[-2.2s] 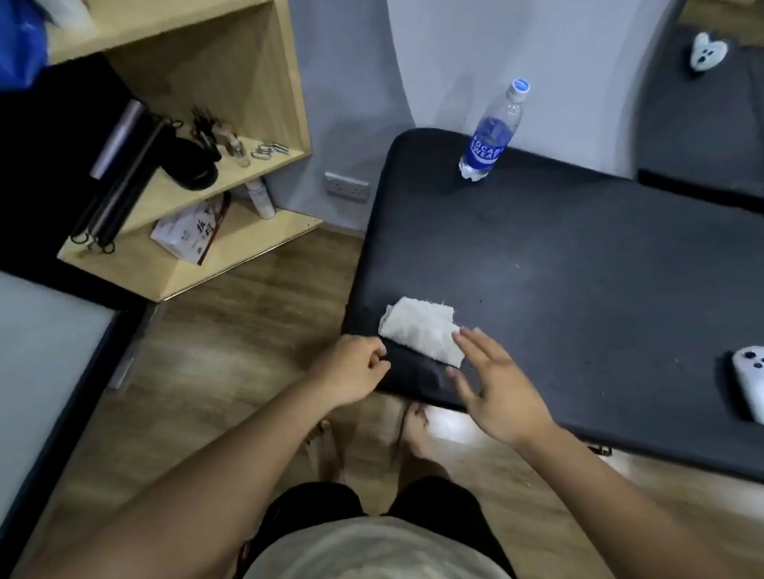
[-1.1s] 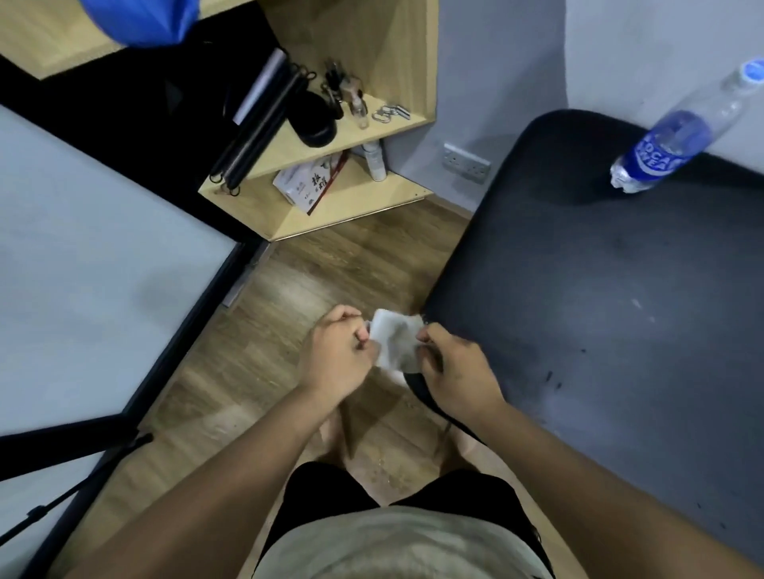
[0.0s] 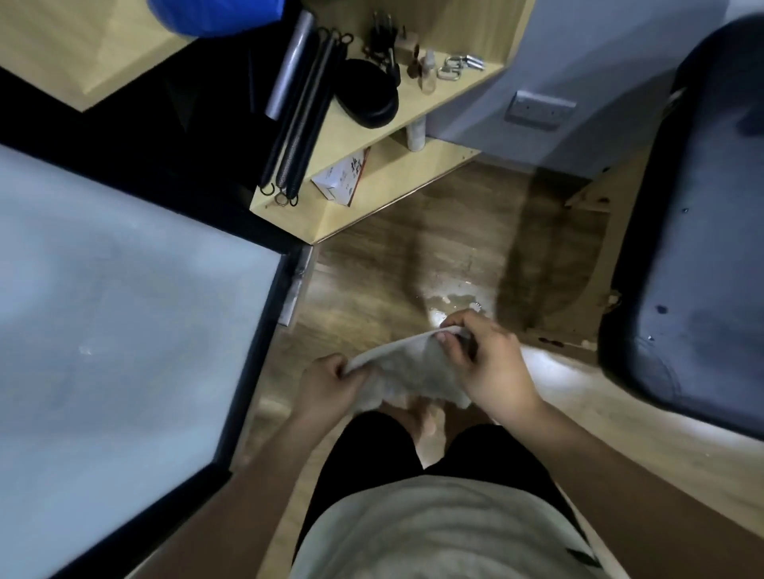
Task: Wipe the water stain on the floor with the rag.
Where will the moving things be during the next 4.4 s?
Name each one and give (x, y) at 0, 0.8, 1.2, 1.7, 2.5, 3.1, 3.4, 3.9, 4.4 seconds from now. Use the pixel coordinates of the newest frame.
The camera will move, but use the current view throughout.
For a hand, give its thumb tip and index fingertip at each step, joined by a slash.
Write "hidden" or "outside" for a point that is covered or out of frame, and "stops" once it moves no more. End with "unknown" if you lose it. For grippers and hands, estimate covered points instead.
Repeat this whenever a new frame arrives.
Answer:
light gray folded rag: (408, 368) (287, 287) (319, 323) (394, 352) (429, 340) (438, 339) (442, 334) (460, 307) (461, 303)
left hand: (374, 367)/(358, 382) (285, 276)/(305, 282) (313, 295)/(334, 309) (399, 331)/(390, 337) (410, 292)/(414, 264) (423, 265)/(425, 243) stops
right hand: (443, 333)/(443, 330) (283, 306)/(283, 308) (344, 345)/(351, 338) (417, 357)/(416, 359) (411, 359)/(416, 343) (419, 356)/(427, 341) (428, 352)/(432, 336) (449, 322)/(453, 306) (450, 316)/(454, 302)

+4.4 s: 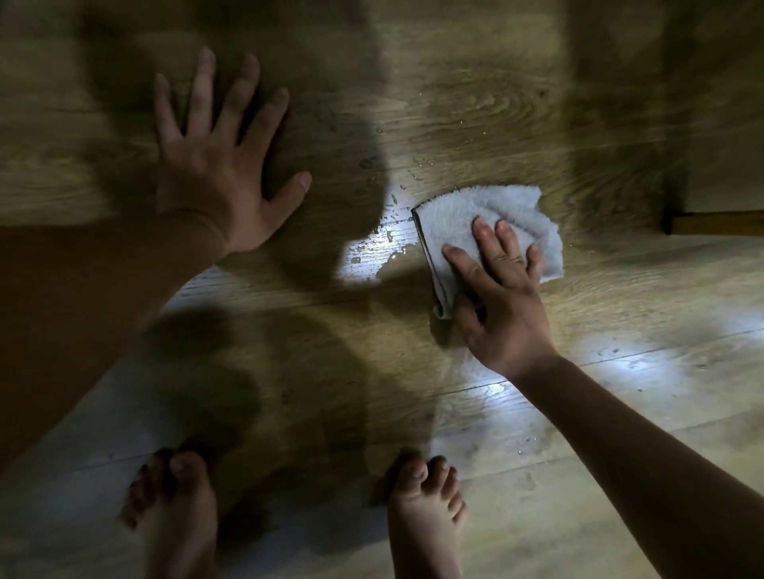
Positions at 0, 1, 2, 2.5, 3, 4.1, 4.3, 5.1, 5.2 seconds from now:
light gray folded rag: (486, 241) (365, 310) (406, 233) (497, 183) (546, 246) (545, 120) (598, 154) outside outside
left hand: (304, 169)/(271, 83) (304, 170)/(272, 86) (301, 168)/(270, 85) (301, 168)/(271, 86) (301, 167)/(272, 86) (302, 171)/(273, 90) (306, 173)/(278, 91) (296, 260)/(279, 63) (297, 264)/(278, 63)
right hand: (460, 291)/(452, 244) (358, 374)/(334, 337) (390, 289)/(373, 248) (472, 235)/(466, 186) (518, 295)/(518, 252) (506, 174)/(515, 128) (554, 204)/(566, 164) outside outside

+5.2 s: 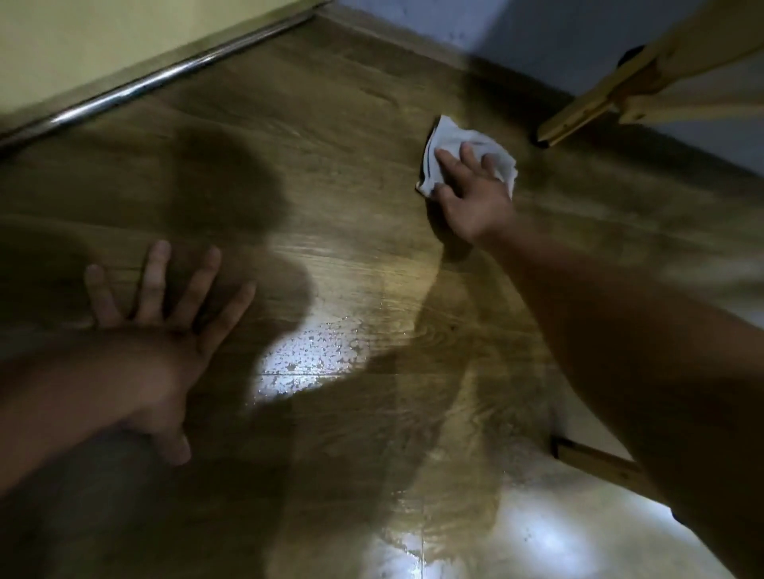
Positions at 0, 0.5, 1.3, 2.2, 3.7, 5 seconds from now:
light gray folded rag: (467, 162) (475, 102) (471, 244) (447, 338) (408, 135) (364, 197)
left hand: (185, 472)/(229, 275) (166, 486)/(237, 284) (181, 476)/(241, 280) (183, 476)/(239, 279) (176, 463)/(239, 282) (177, 471)/(240, 281)
right hand: (439, 185)/(440, 153) (444, 123)/(450, 98) (448, 278)/(445, 245) (417, 369)/(415, 326) (383, 163)/(380, 139) (345, 234)/(338, 187)

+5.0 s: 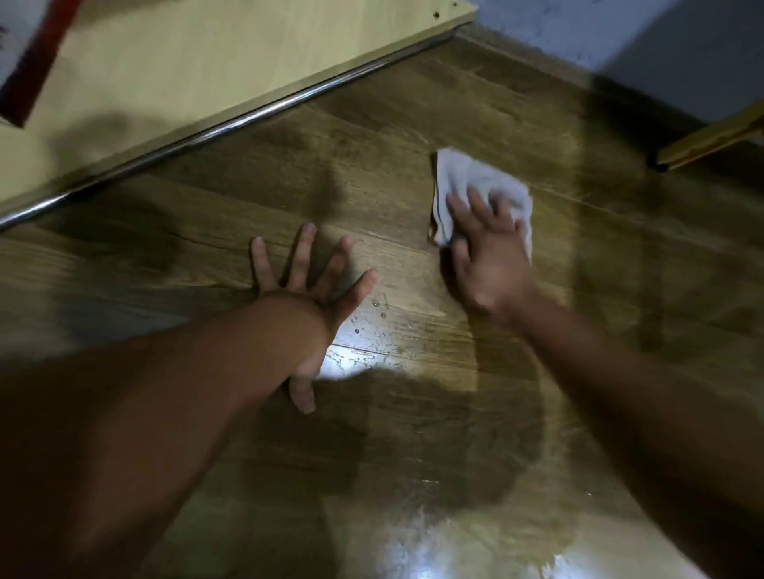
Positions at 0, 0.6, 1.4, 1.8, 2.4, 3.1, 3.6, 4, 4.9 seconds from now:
light gray folded rag: (481, 203) (440, 336) (453, 130) (390, 237) (393, 158) (126, 270) (272, 163) outside (103, 337)
left hand: (298, 422)/(367, 266) (306, 411)/(366, 264) (157, 435)/(119, 292) (156, 438)/(117, 292) (153, 440)/(120, 297) (148, 454)/outside (115, 516)/outside (121, 517)/(8, 390) (110, 513)/outside
right hand: (458, 235)/(457, 192) (414, 387)/(407, 330) (440, 167)/(431, 132) (376, 287)/(360, 246) (389, 203)/(377, 170) (180, 307)/(138, 284) (264, 228)/(253, 187) outside (57, 416)/(43, 371)

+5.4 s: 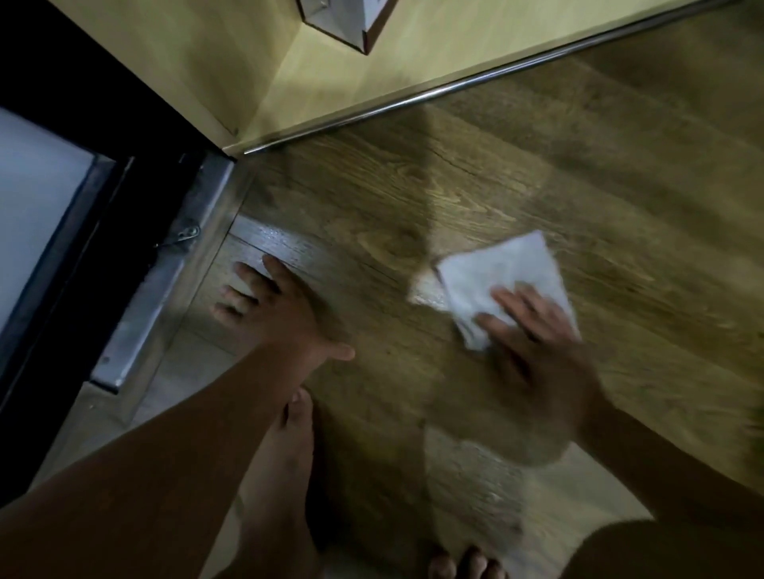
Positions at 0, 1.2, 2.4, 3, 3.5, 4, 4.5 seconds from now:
light gray folded rag: (505, 290) (735, 245) outside (738, 423) (520, 282) (486, 283) (252, 240)
left hand: (354, 347)/(263, 252) (454, 328)/(509, 190) (461, 331)/(520, 193) (448, 329)/(512, 190) (452, 323)/(503, 205) (298, 380)/(258, 315) (293, 379)/(261, 319)
right hand: (497, 344)/(485, 315) (678, 260)/(691, 223) outside (672, 445)/(687, 405) (458, 318)/(458, 276) (435, 317)/(432, 276) (236, 292)/(211, 263)

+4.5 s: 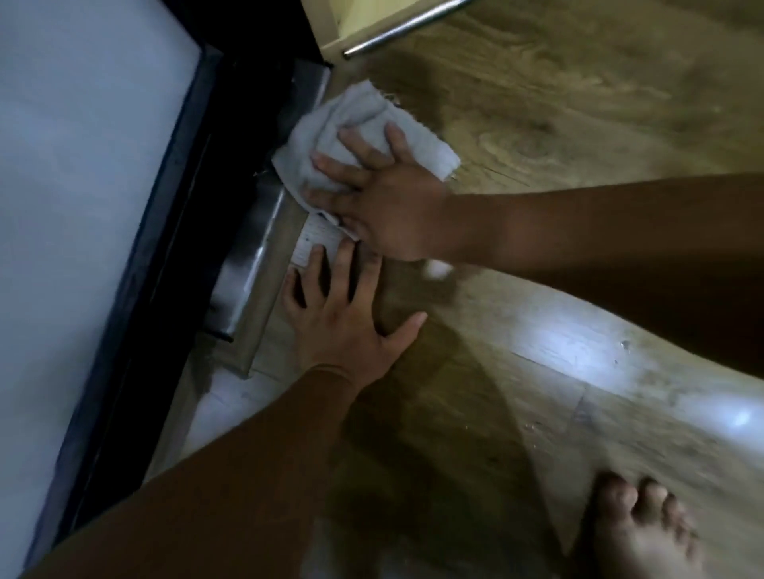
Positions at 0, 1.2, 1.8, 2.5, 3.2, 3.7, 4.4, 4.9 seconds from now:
light gray folded rag: (358, 155) (734, 312) (665, 326) (421, 287) (580, 379) (526, 388) (450, 419) outside
left hand: (416, 310)/(368, 250) (410, 314)/(368, 246) (409, 316)/(366, 249) (384, 303)/(357, 244) (308, 275)/(316, 241) (382, 371)/(376, 322) (380, 434)/(385, 355) (374, 443)/(364, 344)
right hand: (345, 218)/(312, 189) (659, 330)/(677, 297) (647, 378)/(671, 342) (366, 346)/(380, 294) (477, 393)/(519, 356) (488, 442)/(515, 395) (395, 473)/(415, 424) outside

